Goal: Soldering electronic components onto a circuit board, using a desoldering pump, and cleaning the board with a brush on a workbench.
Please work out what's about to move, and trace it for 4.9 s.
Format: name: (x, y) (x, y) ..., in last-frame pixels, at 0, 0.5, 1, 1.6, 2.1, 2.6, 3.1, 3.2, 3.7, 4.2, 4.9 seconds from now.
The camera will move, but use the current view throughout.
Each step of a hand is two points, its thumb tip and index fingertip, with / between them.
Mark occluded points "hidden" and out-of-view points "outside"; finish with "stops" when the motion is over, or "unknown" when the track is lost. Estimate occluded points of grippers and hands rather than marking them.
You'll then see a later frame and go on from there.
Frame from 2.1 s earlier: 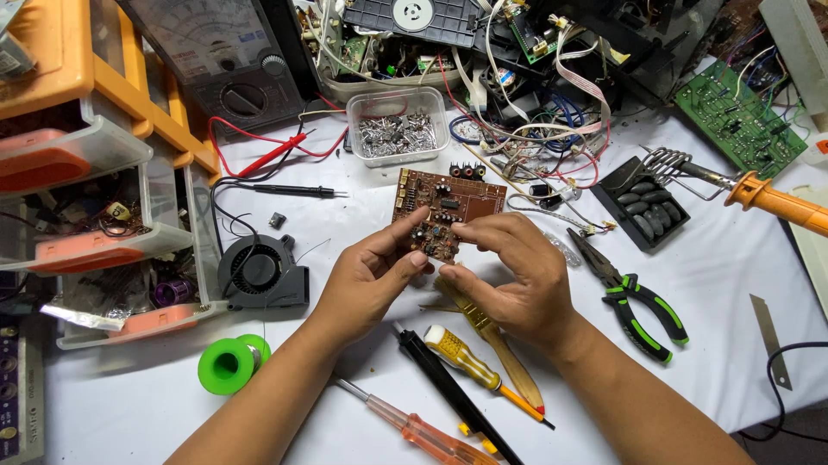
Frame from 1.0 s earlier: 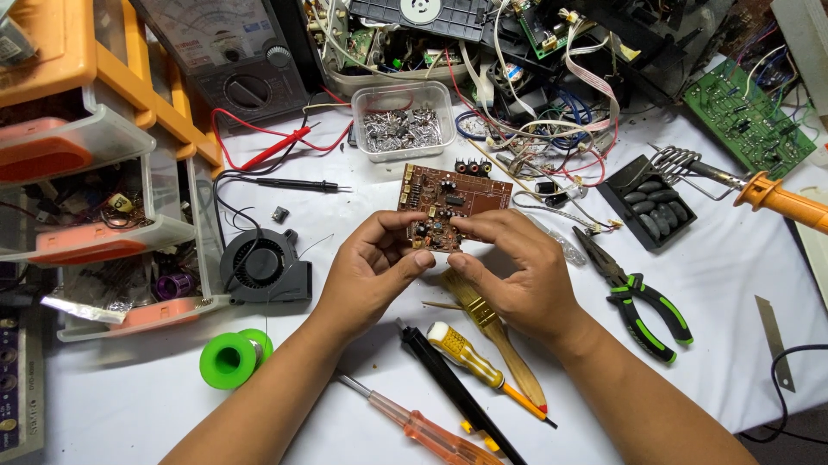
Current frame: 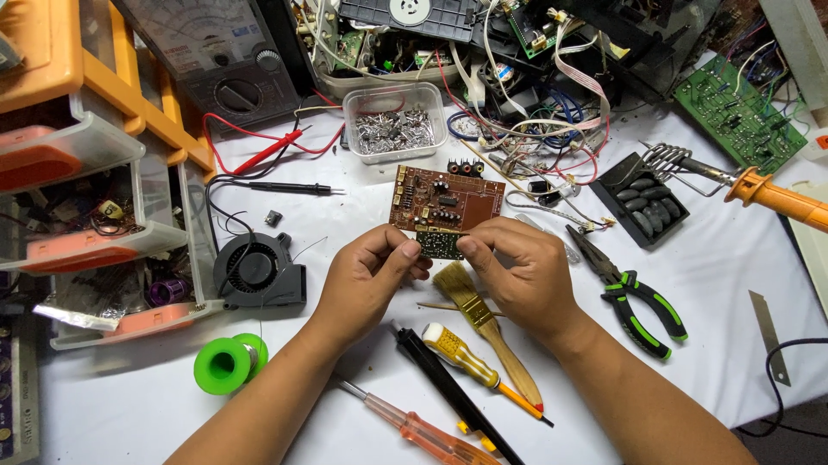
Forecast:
small green and brown circuit board: (439, 244) (436, 241) (434, 239) (435, 240) (432, 230) (402, 265) stops
orange soldering iron: (763, 194) (763, 194) (763, 194) (763, 194) (763, 194) (763, 194) (763, 194) (763, 194) (777, 195) (827, 205) (625, 213)
green spool of solder wire: (229, 364) (229, 364) (229, 364) (229, 364) (229, 364) (229, 364) (229, 364) (229, 364) (240, 380) (239, 364) (239, 344)
left hand: (419, 246)/(424, 260) (410, 238)/(414, 264) (412, 238)/(414, 265) (411, 240)/(414, 263) (371, 226)/(411, 245) (292, 247)/(304, 206) (294, 269)/(275, 258) (288, 265)/(268, 274) (276, 269)/(275, 274) (341, 276)/(332, 274) (369, 283)/(361, 284)
right hand: (466, 234)/(454, 242) (446, 266)/(454, 206) (445, 260)/(451, 211) (447, 258)/(449, 214) (445, 254)/(452, 215) (412, 298)/(417, 249) (676, 267)/(667, 276) (700, 273)/(707, 291) (799, 202)/(792, 194) outside/(827, 227) (596, 216)/(606, 198)

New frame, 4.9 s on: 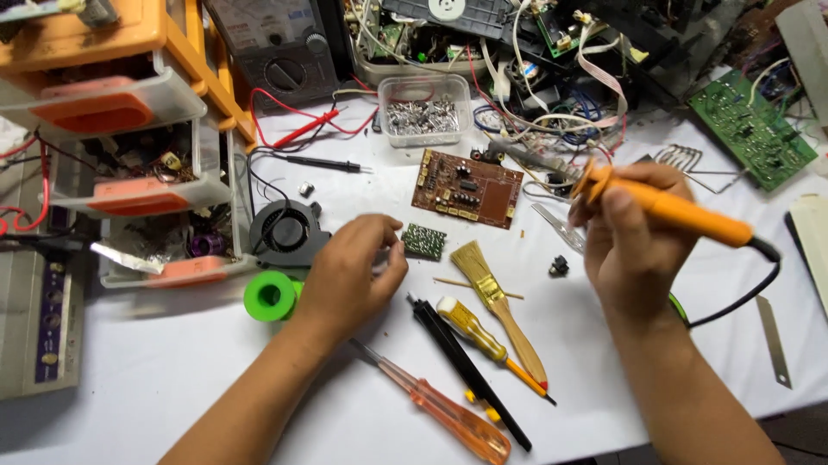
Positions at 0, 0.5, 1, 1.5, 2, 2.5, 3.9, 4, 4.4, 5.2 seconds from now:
orange soldering iron: (640, 201) (574, 236) (569, 247) (567, 252) stops
right hand: (614, 192)/(624, 179) (556, 228)/(558, 217) (541, 236)/(547, 230) (545, 242)/(547, 232) (545, 245)/(547, 232) stops

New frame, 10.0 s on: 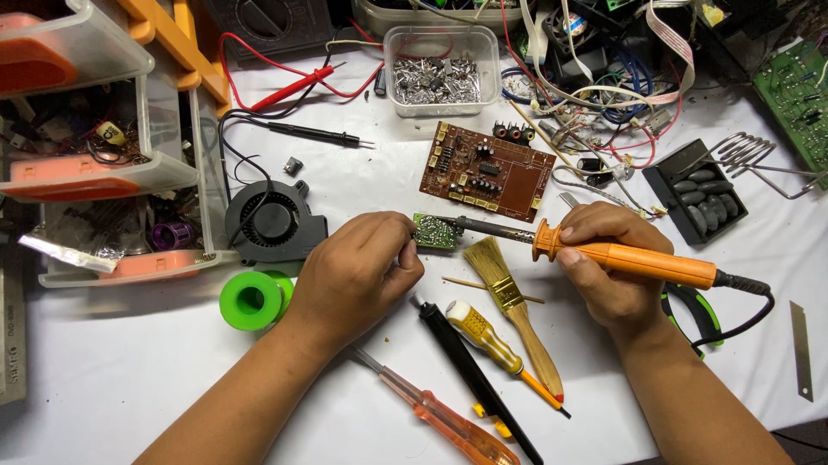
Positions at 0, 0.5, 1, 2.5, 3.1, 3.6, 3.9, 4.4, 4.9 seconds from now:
small green and brown circuit board: (435, 231) (435, 231) (435, 231) (435, 231) (435, 231) (402, 216) (410, 227) stops
orange soldering iron: (589, 251) (588, 251) (598, 247) (646, 244) (650, 249) (625, 245) (591, 255) (570, 260) (567, 262)
green spool of solder wire: (255, 300) (254, 301) (254, 300) (228, 306) (224, 302) hidden hidden hidden hidden
left hand: (410, 237)/(401, 255) (411, 237)/(402, 255) (411, 236)/(402, 253) (367, 216)/(366, 207) (420, 271)/(426, 211) (392, 244)/(386, 203) (397, 252)/(396, 210) (394, 252)/(397, 203) (395, 246)/(378, 215)
right hand: (567, 250)/(570, 237) (568, 250)/(573, 237) (582, 246)/(584, 235) (636, 245)/(636, 227) (638, 241)/(641, 232) (610, 245)/(615, 231) (576, 257)/(578, 240) (553, 262)/(556, 248) (547, 263)/(549, 249)

